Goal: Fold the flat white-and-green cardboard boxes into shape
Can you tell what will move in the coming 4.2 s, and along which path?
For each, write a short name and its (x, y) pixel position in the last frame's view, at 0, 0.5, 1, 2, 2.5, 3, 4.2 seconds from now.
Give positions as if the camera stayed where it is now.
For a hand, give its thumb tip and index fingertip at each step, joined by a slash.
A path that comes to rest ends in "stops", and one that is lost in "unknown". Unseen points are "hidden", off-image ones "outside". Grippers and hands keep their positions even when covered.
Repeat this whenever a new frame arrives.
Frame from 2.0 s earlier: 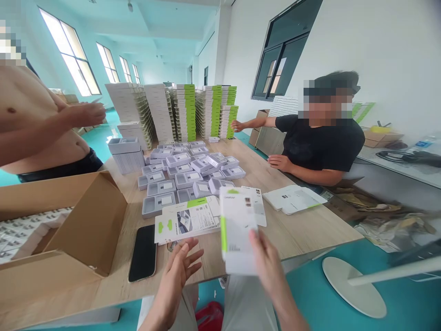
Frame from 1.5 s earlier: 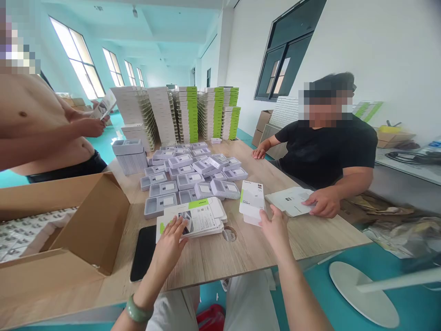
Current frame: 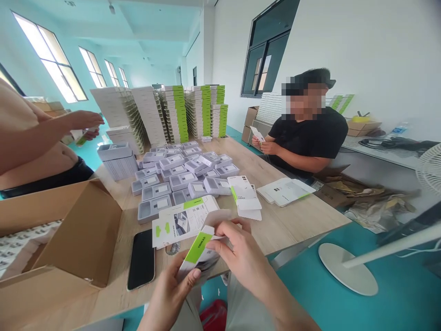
white-and-green cardboard box: (205, 246) (191, 272) (188, 256) (204, 259) (207, 280) (209, 279) (217, 290)
left hand: (199, 268)/(199, 259) (143, 270)/(196, 237) (192, 245)/(187, 232) (192, 250)/(192, 243) (192, 262)/(188, 248) (192, 260)/(196, 264) (200, 307)/(205, 280)

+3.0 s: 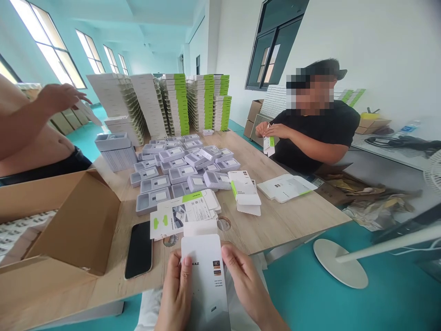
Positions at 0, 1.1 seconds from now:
white-and-green cardboard box: (205, 280) (217, 310)
left hand: (189, 253)/(193, 257) (195, 301)/(201, 275)
right hand: (222, 243)/(212, 255) (229, 274)/(204, 267)

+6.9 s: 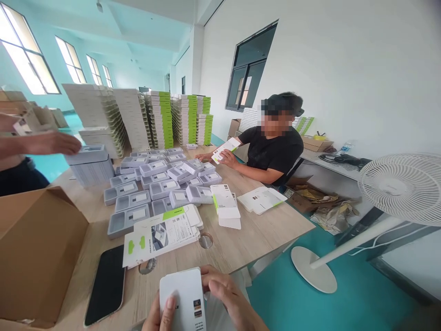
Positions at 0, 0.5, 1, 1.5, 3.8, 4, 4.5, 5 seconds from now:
white-and-green cardboard box: (183, 305) (187, 304) (188, 311) outside (178, 290) (180, 291) (181, 299) (178, 308)
right hand: (205, 281)/(196, 305) (200, 273)/(192, 262) (190, 283)/(188, 278) (199, 282)/(191, 294) (194, 272)/(184, 282) (197, 269)/(186, 279) (211, 248)/(200, 239) (196, 269)/(194, 254)

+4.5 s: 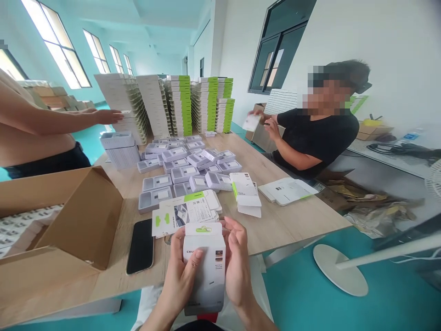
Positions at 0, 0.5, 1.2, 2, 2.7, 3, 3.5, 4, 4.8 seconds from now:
white-and-green cardboard box: (205, 268) (203, 275) (193, 270) (246, 203) (244, 186) stops
white-and-green cardboard box: (186, 211) (186, 211) (186, 211) (186, 211) (187, 212) (186, 215) (198, 239) (206, 268) (205, 264)
black smartphone: (141, 246) (141, 246) (141, 246) (144, 240) (127, 249) (123, 252) stops
left hand: (197, 243)/(189, 227) (193, 243)/(187, 233) (179, 232)/(175, 226) (164, 234)/(146, 227) (134, 244)/(120, 234) (147, 240)/(133, 230) (180, 240)/(183, 228) (189, 253)/(193, 245) (202, 290)/(211, 262)
right hand: (232, 230)/(220, 221) (218, 246)/(215, 234) (207, 255)/(198, 243) (253, 204)/(251, 204) (203, 220)/(196, 209) (208, 223)/(195, 221) (220, 238)/(219, 223) (216, 235)/(218, 237) (208, 242)/(207, 223)

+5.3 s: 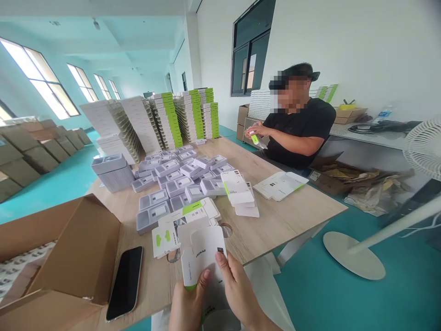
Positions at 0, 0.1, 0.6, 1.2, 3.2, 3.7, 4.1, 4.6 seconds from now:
white-and-green cardboard box: (204, 265) (205, 266) (205, 278) (209, 289) (219, 307) (207, 295) (206, 303) (199, 312)
left hand: (207, 265)/(205, 261) (201, 265)/(204, 271) (189, 259)/(182, 251) (190, 269)/(193, 263) (183, 298)/(207, 275) (183, 257)/(197, 249) (182, 259)/(199, 252) (186, 258)/(196, 265)
right hand: (216, 248)/(203, 249) (217, 246)/(205, 247) (210, 259)/(203, 247) (217, 260)/(210, 266) (222, 278)/(205, 270) (230, 262)/(238, 268) (222, 298)/(221, 302) (226, 282)/(225, 292)

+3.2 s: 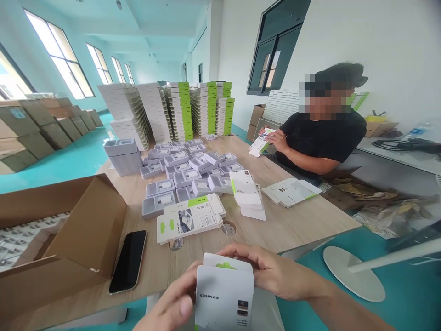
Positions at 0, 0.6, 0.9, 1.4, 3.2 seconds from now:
white-and-green cardboard box: (224, 302) (211, 288) (210, 296) (202, 303) (194, 293)
left hand: (191, 287)/(213, 268) (191, 248)/(203, 242) (189, 250)/(204, 245) (193, 249)/(200, 257) (193, 260)/(210, 275)
right hand: (229, 274)/(211, 264) (239, 260)/(244, 267) (230, 295)/(224, 297) (231, 278)/(230, 289) (214, 264)/(199, 268)

